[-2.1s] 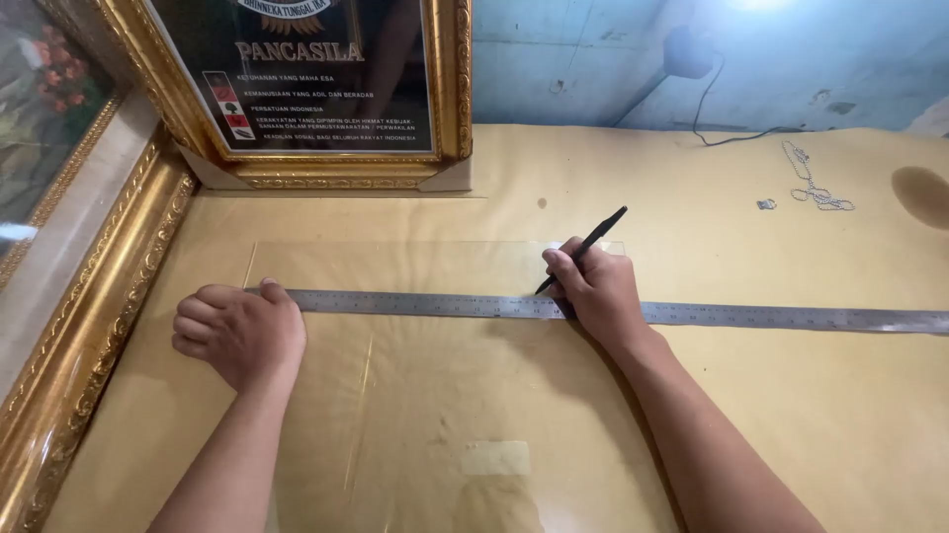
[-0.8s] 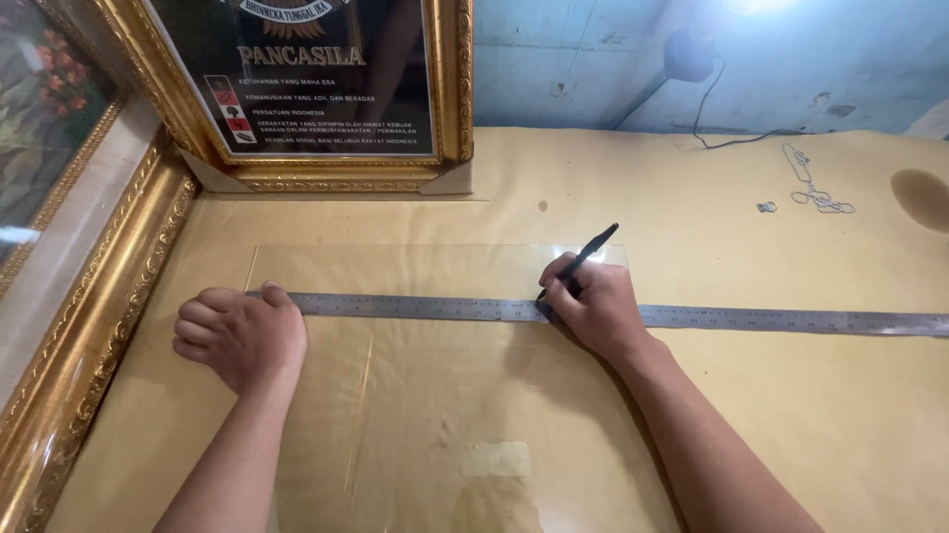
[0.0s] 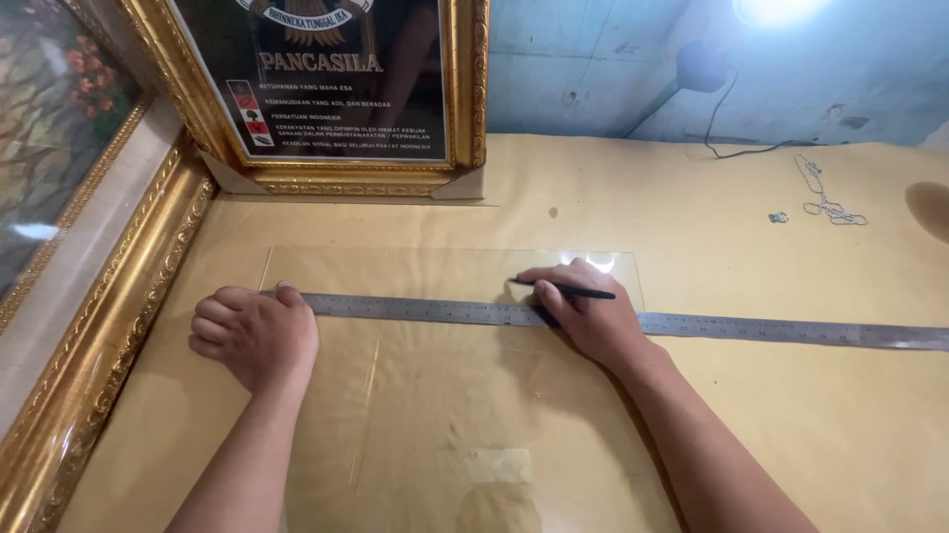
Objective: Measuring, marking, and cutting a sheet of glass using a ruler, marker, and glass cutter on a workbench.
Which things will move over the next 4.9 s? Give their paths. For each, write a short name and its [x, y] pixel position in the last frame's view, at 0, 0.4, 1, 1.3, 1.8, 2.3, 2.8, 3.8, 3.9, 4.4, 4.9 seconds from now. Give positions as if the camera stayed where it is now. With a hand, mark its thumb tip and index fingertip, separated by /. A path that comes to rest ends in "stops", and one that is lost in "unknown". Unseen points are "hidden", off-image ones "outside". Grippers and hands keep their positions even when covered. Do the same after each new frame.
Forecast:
long steel ruler: [655, 324] [654, 324] [655, 325] [653, 325] [654, 325] [655, 324] [684, 324] [673, 327] [669, 327] stops
black marker pen: [564, 287] [574, 279] [484, 244] [522, 245] [743, 353] [745, 344] [642, 261] [617, 268] [608, 266] [590, 272] [590, 275]
left hand: [279, 290]/[238, 302] [279, 291]/[238, 302] [281, 292]/[242, 302] [280, 295]/[239, 303] [270, 292]/[211, 308] [270, 292]/[221, 307] [270, 291]/[225, 306] [270, 292]/[230, 308] stops
right hand: [542, 282]/[526, 272] [551, 273]/[532, 267] [475, 274]/[482, 275] [484, 262]/[486, 259] [706, 363]/[703, 367] [711, 355]/[708, 360] [606, 263]/[591, 264] [581, 271]/[572, 273] [573, 276]/[566, 291] [563, 287]/[558, 296] [563, 286]/[559, 296]

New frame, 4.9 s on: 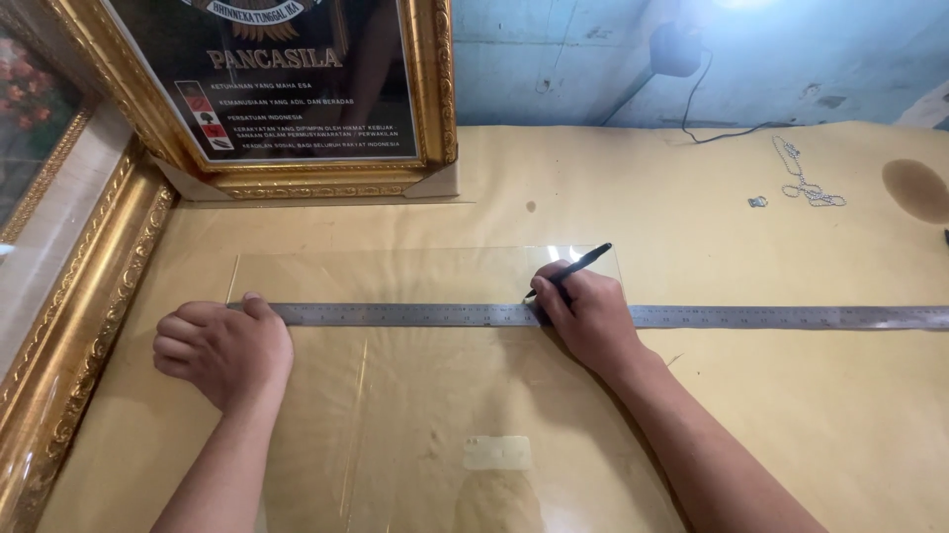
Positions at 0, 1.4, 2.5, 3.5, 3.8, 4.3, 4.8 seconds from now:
black marker pen: [569, 269] [598, 243] [571, 248] [742, 285] [588, 245] [553, 256] [554, 258]
right hand: [542, 282]/[538, 292] [562, 250]/[550, 258] [545, 266]/[546, 281] [696, 295]/[688, 314] [549, 260]/[545, 271] [529, 273]/[529, 283] [530, 272]/[533, 286]

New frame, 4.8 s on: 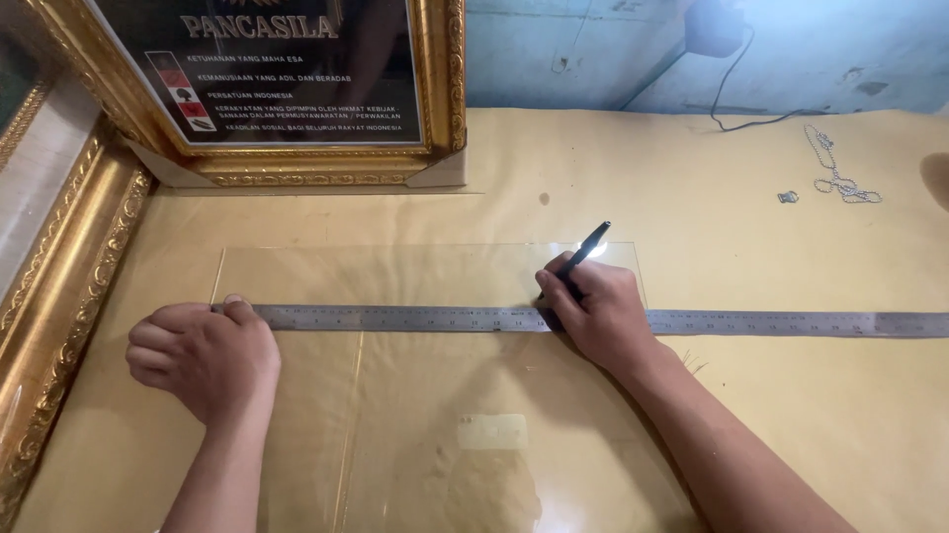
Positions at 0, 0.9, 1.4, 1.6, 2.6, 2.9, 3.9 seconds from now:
long steel ruler: [660, 321] [660, 322] [661, 322] [662, 324] [613, 318] [633, 320] outside
black marker pen: [572, 262] [574, 265] [576, 264] [575, 262] [706, 233] [680, 313] outside
left hand: [220, 307]/[176, 327] [218, 307]/[186, 326] [219, 306]/[172, 328] [220, 308]/[181, 326] [221, 306]/[175, 324] [220, 306]/[182, 322] outside
right hand: [545, 277]/[548, 292] [546, 280]/[550, 297] [548, 272]/[550, 291] [549, 275]/[550, 292] [687, 218]/[675, 218] [677, 335]/[652, 311] outside/[547, 532]

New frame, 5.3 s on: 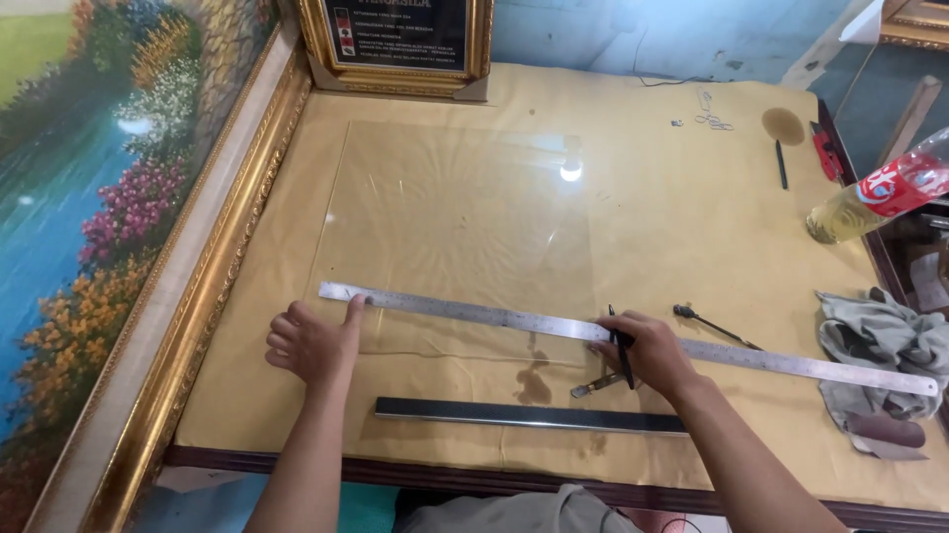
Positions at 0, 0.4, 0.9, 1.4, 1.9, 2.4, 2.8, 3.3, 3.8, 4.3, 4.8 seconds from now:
long steel ruler: [608, 335] [608, 336] [611, 353] [608, 344] [620, 345] [617, 343] [617, 343] [619, 341] [718, 300] [777, 358] [773, 353]
black marker pen: [621, 348] [615, 346] [624, 360] [623, 354] [566, 313] [570, 293] [614, 323] [617, 342] [739, 317] [770, 366] [773, 380]
black straightedge bar with silver edge: [546, 416] [546, 416] [546, 416] [546, 416] [546, 416] [546, 416] [546, 416] [546, 416] [546, 416] [546, 416] [516, 416]
left hand: [358, 303]/[304, 313] [350, 302]/[302, 302] [344, 325]/[297, 323] [341, 320]/[295, 322] [340, 319]/[300, 320] [342, 315]/[300, 318] [342, 311]/[295, 313] [512, 352]/[509, 309] [565, 307]/[560, 264] [714, 399]/[722, 356] [676, 451]/[690, 421]
right hand: [593, 346]/[594, 323] [583, 343]/[588, 322] [594, 358]/[598, 332] [593, 345]/[597, 325] [541, 299]/[540, 286] [540, 300]/[537, 300] [607, 311]/[593, 306] [613, 349]/[611, 338] [719, 301]/[737, 301] [770, 349]/[789, 342] [805, 357]/[815, 323]

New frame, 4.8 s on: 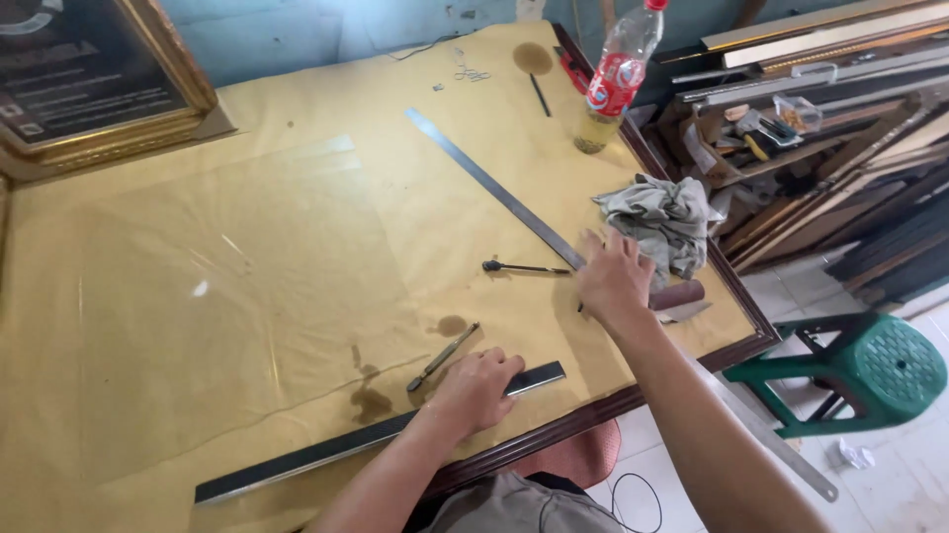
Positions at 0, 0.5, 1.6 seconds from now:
long steel ruler: [584, 269] [590, 241] [590, 241]
black straightedge bar with silver edge: [389, 431] [287, 329] [323, 295]
left hand: [512, 403]/[516, 370] [396, 373]/[383, 364] [281, 262]/[263, 229]
right hand: [587, 270]/[586, 235] [370, 328]/[366, 343] [301, 432]/[312, 376]

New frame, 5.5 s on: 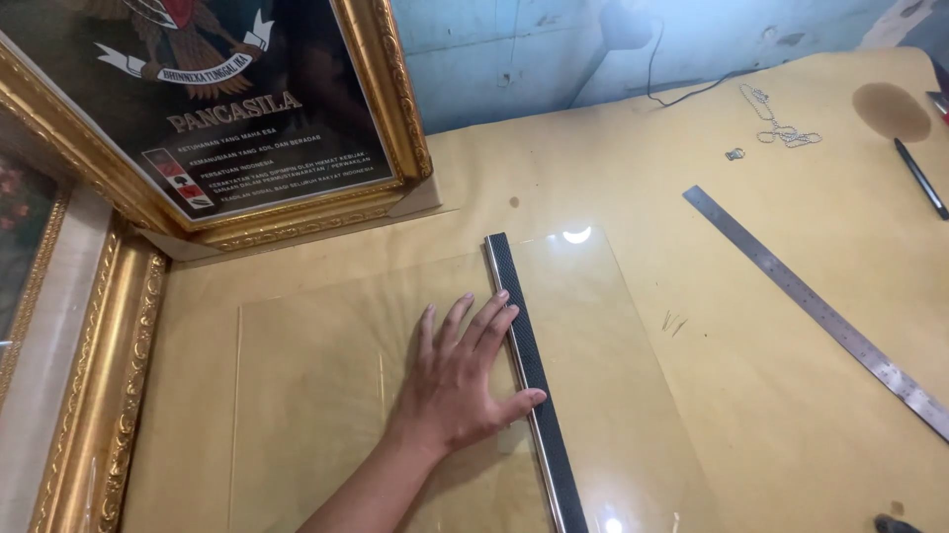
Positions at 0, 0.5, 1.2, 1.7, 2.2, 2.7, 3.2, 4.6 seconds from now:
black straightedge bar with silver edge: [546, 429] [552, 444] [559, 511] [567, 513] [565, 512] [566, 522] [559, 472] [566, 515]
glass cutter with brass handle: outside outside outside outside outside outside outside [567, 377]
left hand: [543, 398]/[514, 310] [545, 400]/[514, 309] [554, 449]/[516, 318] [553, 460]/[515, 319] [555, 461]/[517, 341] [559, 479]/[522, 339] [565, 470]/[524, 336] [559, 473]/[530, 344]

